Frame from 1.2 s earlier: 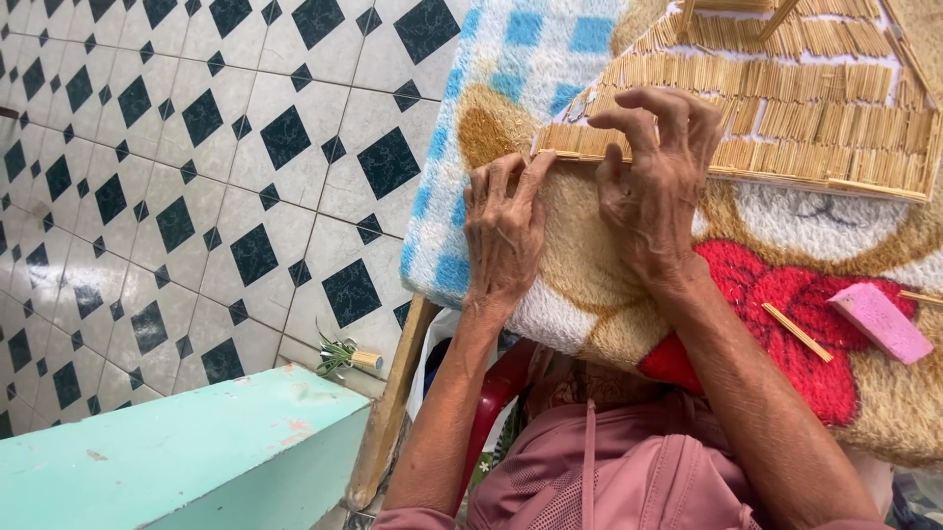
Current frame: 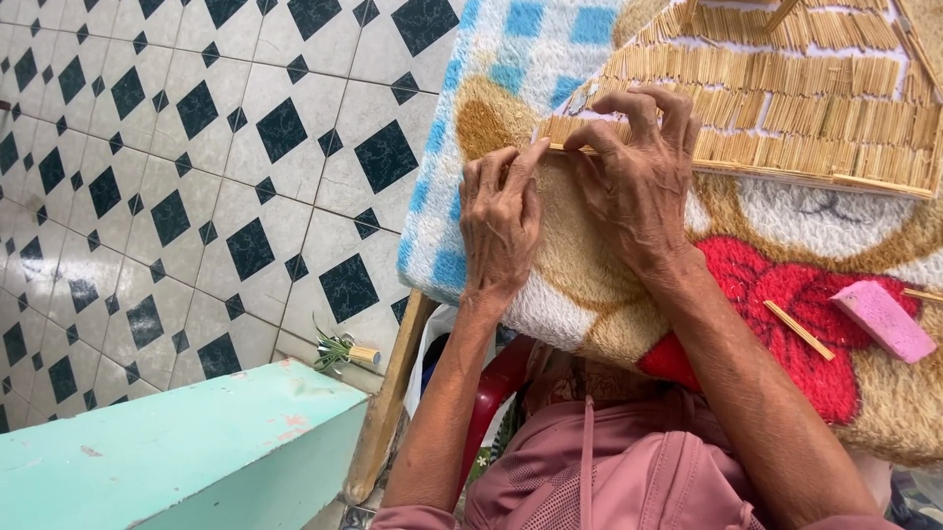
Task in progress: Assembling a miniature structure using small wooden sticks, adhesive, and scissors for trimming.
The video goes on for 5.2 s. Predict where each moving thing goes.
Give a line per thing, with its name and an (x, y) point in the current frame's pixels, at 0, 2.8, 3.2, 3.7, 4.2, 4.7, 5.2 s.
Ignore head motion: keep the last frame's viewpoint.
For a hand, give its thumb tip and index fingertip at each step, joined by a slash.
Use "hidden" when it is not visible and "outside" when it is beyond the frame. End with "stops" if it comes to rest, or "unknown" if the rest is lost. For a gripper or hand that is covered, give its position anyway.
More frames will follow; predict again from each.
red-handled scissors: hidden outside outside outside outside (844, 388) (837, 389)
short wooden stick: (566, 147) (579, 157) (568, 164) (565, 162) (702, 255) (783, 289) (784, 297)
left hand: (529, 174)/(542, 139) (568, 160)/(570, 152) (562, 164)/(559, 169) (558, 158)/(554, 164) (701, 267)/(705, 218) (780, 310)/(776, 268) (776, 323)/(759, 277)
right hand: (557, 147)/(579, 147) outside unknown

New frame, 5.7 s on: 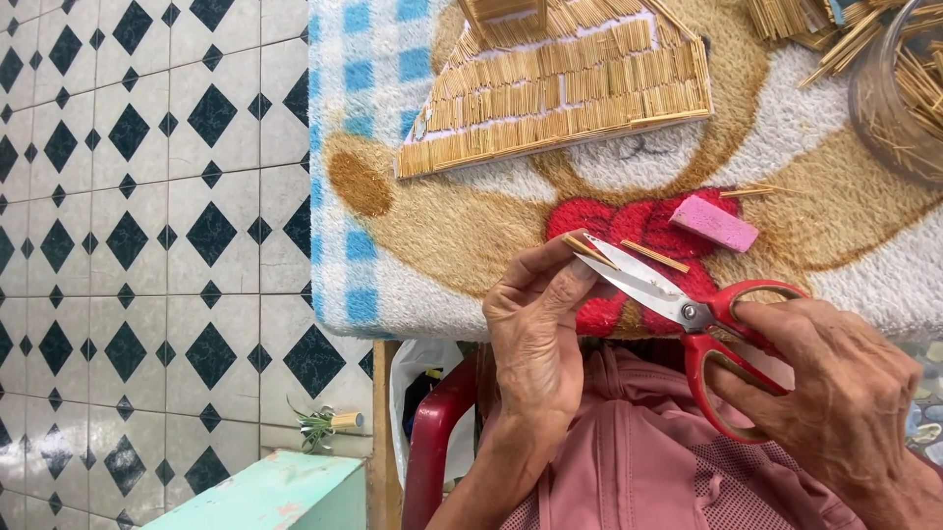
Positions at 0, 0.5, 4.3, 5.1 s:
red-handled scissors: (691, 314) (691, 310) (748, 186) (748, 186)
short wooden stick: (588, 249) (600, 248) hidden (372, 185)
left hand: (588, 268)/(572, 244) (593, 261)/(584, 237) (331, 158)/(331, 140) (277, 91)/(280, 76)
right hand: (718, 344)/(744, 311) (713, 348)/(746, 320) (695, 239)/(702, 229) (382, 191)/(378, 174)

